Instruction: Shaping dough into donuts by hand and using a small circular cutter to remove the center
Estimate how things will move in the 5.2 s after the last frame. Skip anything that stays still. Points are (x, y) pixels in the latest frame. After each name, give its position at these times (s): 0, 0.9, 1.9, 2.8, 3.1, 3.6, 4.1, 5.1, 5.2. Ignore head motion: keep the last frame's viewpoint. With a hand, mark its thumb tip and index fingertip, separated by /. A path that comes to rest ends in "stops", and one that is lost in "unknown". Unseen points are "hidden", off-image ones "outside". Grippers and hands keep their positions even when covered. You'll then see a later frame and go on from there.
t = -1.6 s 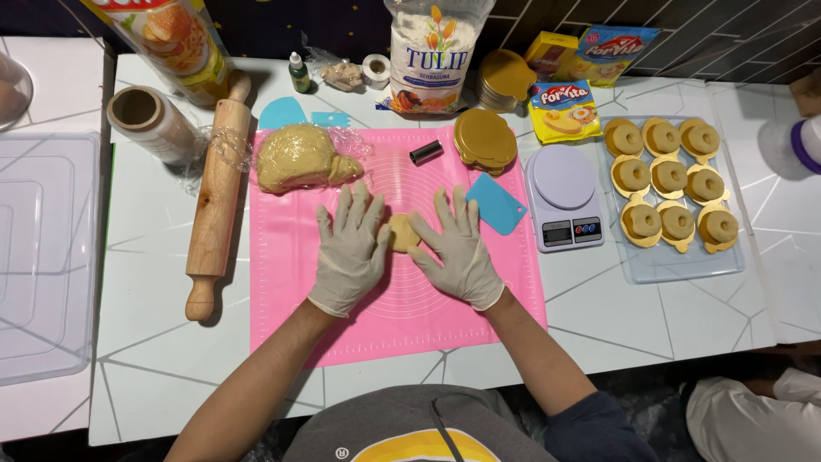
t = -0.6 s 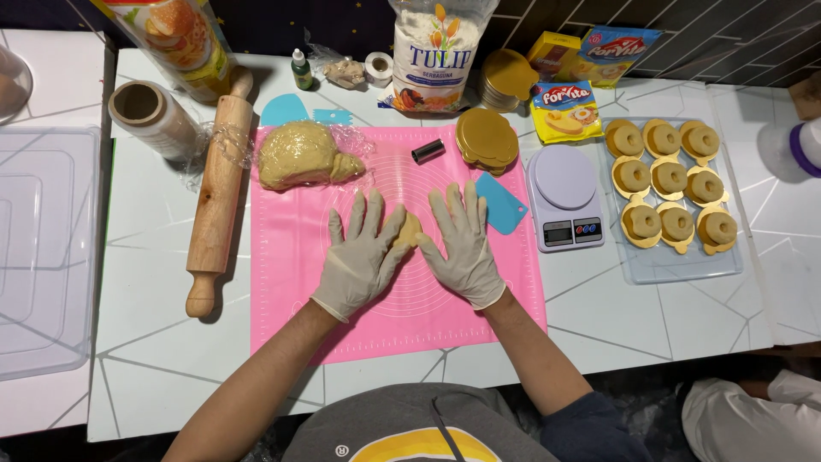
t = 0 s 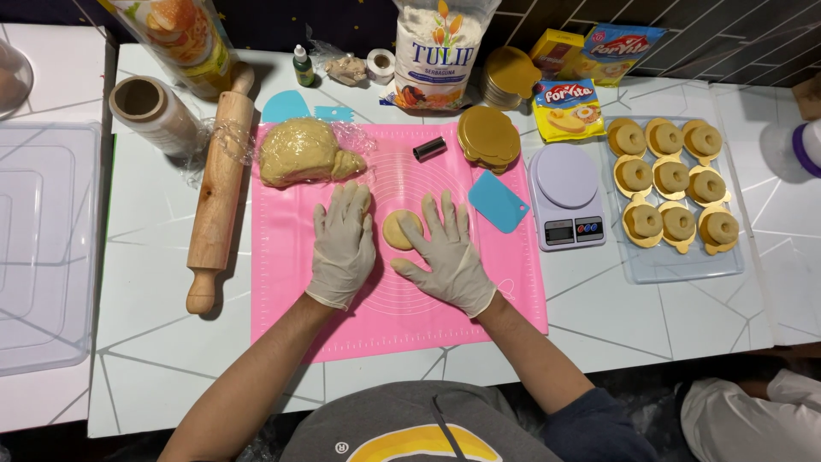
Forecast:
right hand: (393, 262)/(400, 215) (392, 277)/(396, 226) (404, 266)/(415, 214) (405, 244)/(420, 199) (399, 246)/(410, 199) (385, 260)/(391, 218) (385, 263)/(390, 219) (403, 270)/(400, 229) (401, 275)/(398, 234)

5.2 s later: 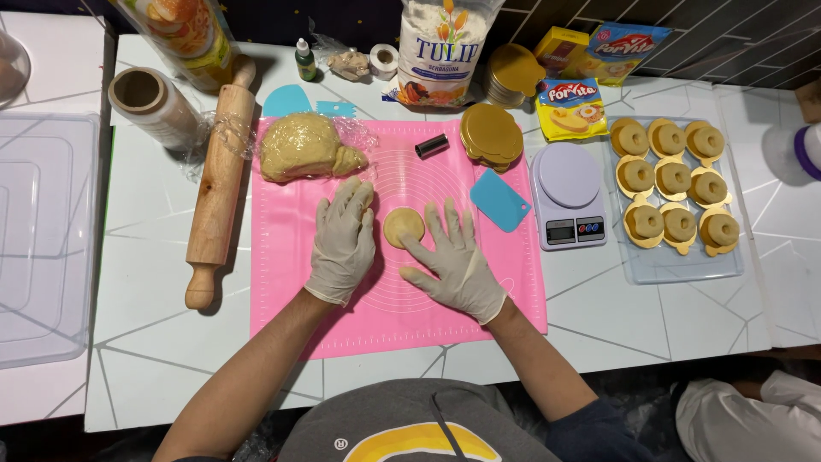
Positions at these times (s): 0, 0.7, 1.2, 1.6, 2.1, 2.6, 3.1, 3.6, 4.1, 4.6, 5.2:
left hand: (370, 214)/(371, 184) (371, 214)/(372, 185) (430, 274)/(422, 218) (438, 267)/(422, 216) (403, 228)/(386, 187) (374, 216)/(365, 182) (375, 218)/(375, 192) (411, 245)/(409, 210) (405, 241)/(397, 201) (394, 229)/(390, 190) (368, 212)/(366, 180)
right hand: (401, 272)/(399, 232) (401, 266)/(405, 223) (453, 226)/(460, 194) (464, 221)/(464, 194) (432, 244)/(435, 205) (407, 252)/(416, 209) (405, 242)/(415, 196) (420, 232)/(430, 194) (426, 229)/(431, 195) (409, 237)/(424, 198) (394, 264)/(397, 218)

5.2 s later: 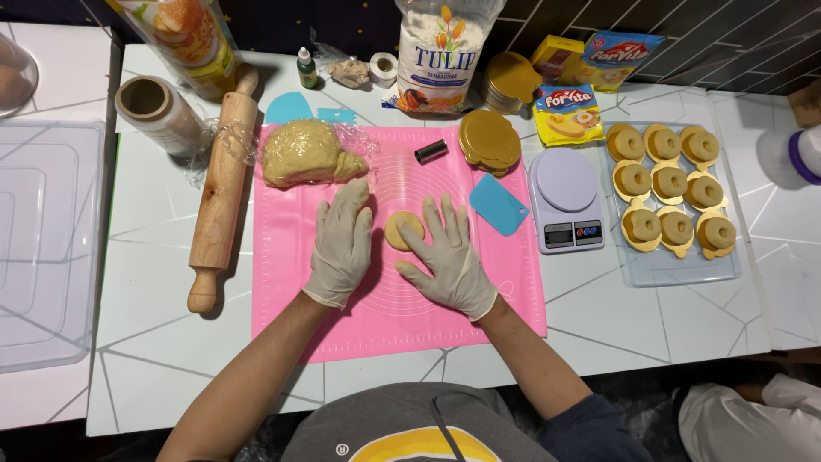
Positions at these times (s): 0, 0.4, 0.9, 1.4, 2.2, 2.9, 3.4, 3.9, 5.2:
left hand: (368, 215)/(366, 184) (367, 214)/(364, 186) (367, 213)/(364, 186) (368, 213)/(365, 188) (370, 214)/(369, 188) (429, 272)/(422, 219) (436, 266)/(424, 216) (383, 221)/(378, 190) (370, 212)/(371, 192)
right hand: (394, 266)/(398, 222) (391, 266)/(396, 221) (384, 262)/(388, 220) (387, 271)/(387, 228) (408, 269)/(413, 224) (453, 228)/(450, 205) (449, 227)/(445, 205) (414, 247)/(428, 204) (384, 266)/(391, 221)

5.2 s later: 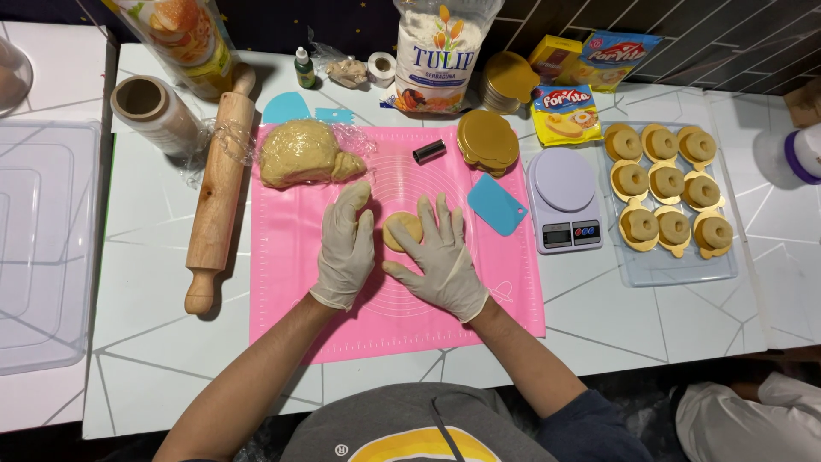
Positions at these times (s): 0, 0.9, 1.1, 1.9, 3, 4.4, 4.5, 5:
left hand: (368, 212)/(369, 192) (369, 211)/(367, 193) (369, 211)/(367, 193) (369, 212)/(368, 193) (369, 212)/(368, 194) (422, 253)/(408, 204) (422, 256)/(409, 210) (396, 231)/(390, 193)
right hand: (382, 266)/(389, 221) (383, 269)/(387, 226) (386, 279)/(386, 235) (406, 266)/(406, 226) (396, 263)/(407, 217) (428, 233)/(441, 201) (426, 235)/(439, 202) (406, 248)/(416, 210)

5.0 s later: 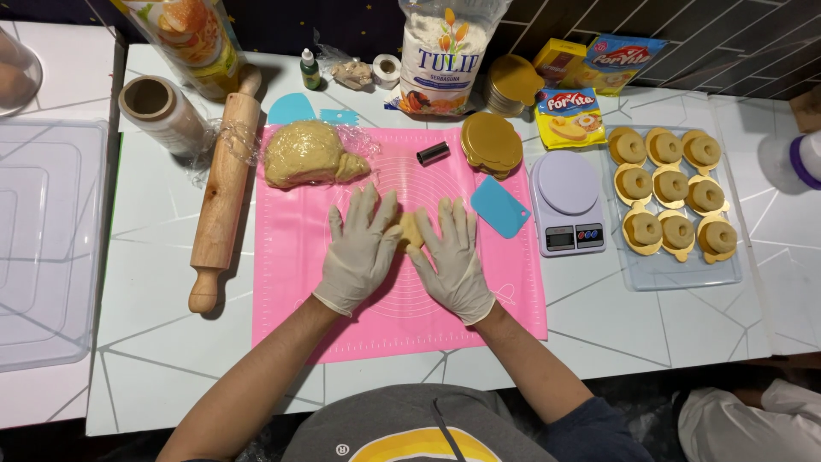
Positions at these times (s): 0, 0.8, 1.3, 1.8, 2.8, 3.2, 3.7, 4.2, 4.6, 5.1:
left hand: (399, 232)/(393, 194) (374, 216)/(369, 188) (374, 215)/(369, 189) (374, 215)/(369, 188) (374, 215)/(369, 189) (373, 215)/(369, 189) (392, 224)/(385, 195) (429, 267)/(422, 218) (430, 263)/(420, 211) (377, 218)/(370, 187)
right hand: (408, 249)/(419, 211) (390, 257)/(402, 214) (386, 262)/(397, 217) (384, 268)/(393, 221) (396, 273)/(400, 229) (403, 276)/(402, 239) (423, 258)/(420, 228) (456, 235)/(449, 212) (453, 233)/(445, 211) (410, 255)/(421, 214)

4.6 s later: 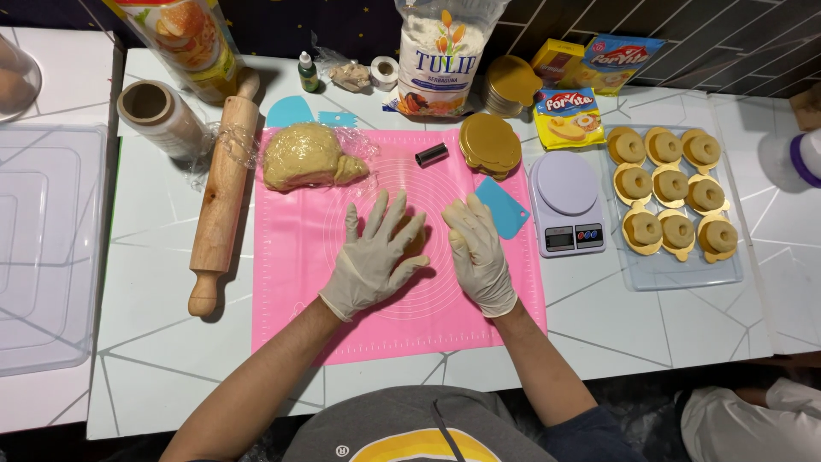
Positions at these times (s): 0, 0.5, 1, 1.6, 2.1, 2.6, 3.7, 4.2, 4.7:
small dark metal cylindrical cutter: (431, 155) (431, 155) (431, 155) (431, 155) (461, 165) (492, 194) (481, 200) (461, 208) (461, 207)
left hand: (429, 265)/(419, 213) (376, 220)/(369, 190) (419, 254)/(407, 210) (387, 231)/(382, 199) (411, 268)/(409, 219) (425, 291)/(422, 239) (414, 292)/(413, 232) (404, 292)/(408, 235) (411, 287)/(417, 241)
right hand: (451, 234)/(443, 213) (409, 257)/(419, 216) (414, 251)/(426, 210) (434, 172)/(435, 142) (455, 174)/(459, 155) (490, 200)/(497, 180) (478, 204)/(484, 186) (455, 215)/(463, 191) (447, 217)/(464, 200)

